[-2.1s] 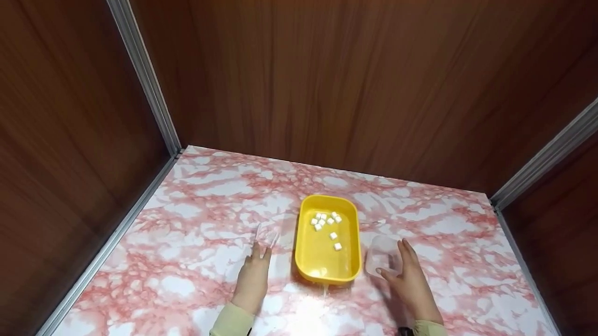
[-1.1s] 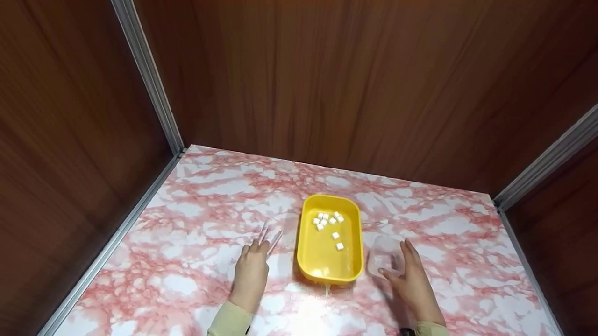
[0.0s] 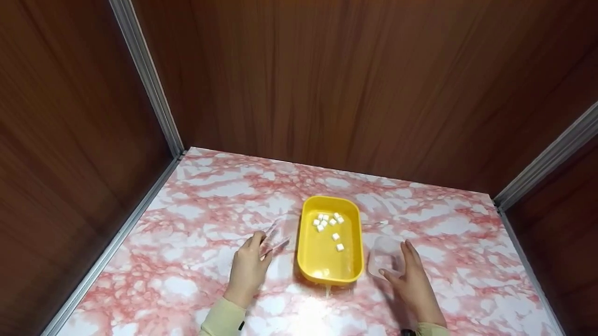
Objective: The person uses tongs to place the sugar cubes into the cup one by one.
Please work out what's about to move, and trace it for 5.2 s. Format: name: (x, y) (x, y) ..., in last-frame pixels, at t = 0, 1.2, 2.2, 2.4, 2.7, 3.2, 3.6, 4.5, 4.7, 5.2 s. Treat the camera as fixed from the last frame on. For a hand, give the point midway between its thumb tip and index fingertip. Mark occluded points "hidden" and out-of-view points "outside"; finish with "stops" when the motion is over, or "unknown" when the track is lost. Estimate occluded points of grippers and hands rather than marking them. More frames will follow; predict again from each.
metal tongs with pink tips: (272, 240) (267, 227) (268, 228) (269, 228) (274, 228) (288, 230) (294, 228) (298, 226) (298, 226) (308, 216)
left hand: (275, 241) (267, 223) (272, 220) (275, 220) (277, 219) (291, 222) (299, 220) (304, 219) (306, 219) (313, 210)

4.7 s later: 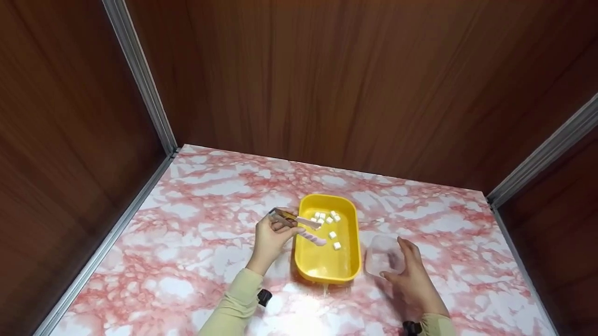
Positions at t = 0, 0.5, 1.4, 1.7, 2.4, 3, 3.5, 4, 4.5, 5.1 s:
metal tongs with pink tips: (296, 225) (306, 215) (322, 206) (324, 206) (324, 210) (330, 208) (331, 210) stops
left hand: (303, 218) (311, 209) (330, 198) (333, 194) (332, 201) (337, 200) stops

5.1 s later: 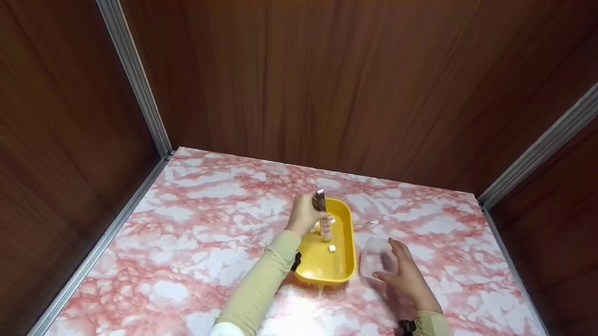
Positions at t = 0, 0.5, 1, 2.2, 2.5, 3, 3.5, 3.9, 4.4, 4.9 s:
metal tongs with pink tips: (324, 216) (327, 217) (325, 216) (319, 212) (317, 209) (320, 212) (327, 216) (334, 218) (336, 220) (347, 226)
left hand: (332, 206) (336, 208) (333, 208) (325, 205) (323, 203) (325, 204) (330, 207) (337, 210) (339, 212) (350, 217)

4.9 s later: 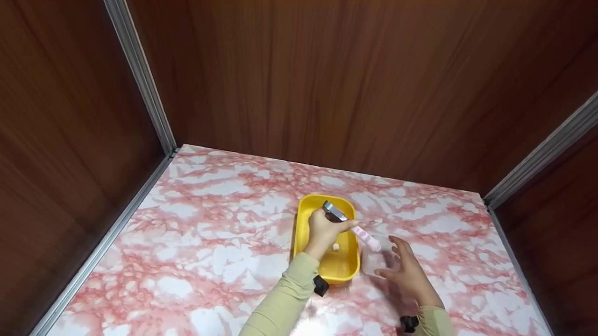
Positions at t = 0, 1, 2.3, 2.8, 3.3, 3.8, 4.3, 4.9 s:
metal tongs with pink tips: (350, 225) (359, 231) (354, 222) (343, 217) (327, 211) (324, 213) (326, 211) (330, 213)
left hand: (354, 216) (363, 221) (350, 202) (339, 198) (328, 196) (326, 200) (326, 198) (335, 200)

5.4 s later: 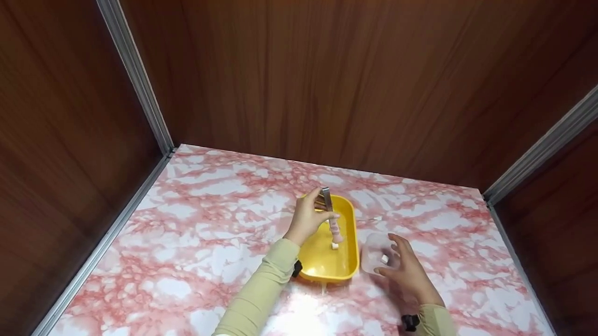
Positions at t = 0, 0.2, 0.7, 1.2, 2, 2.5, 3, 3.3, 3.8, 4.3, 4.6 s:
metal tongs with pink tips: (332, 216) (333, 217) (332, 221) (333, 224) (331, 224) (333, 226) (333, 228) (332, 227) (330, 226) stops
left hand: (340, 201) (340, 203) (340, 206) (339, 207) (339, 208) (341, 212) (340, 215) (339, 221) (337, 217) (336, 215) (333, 212)

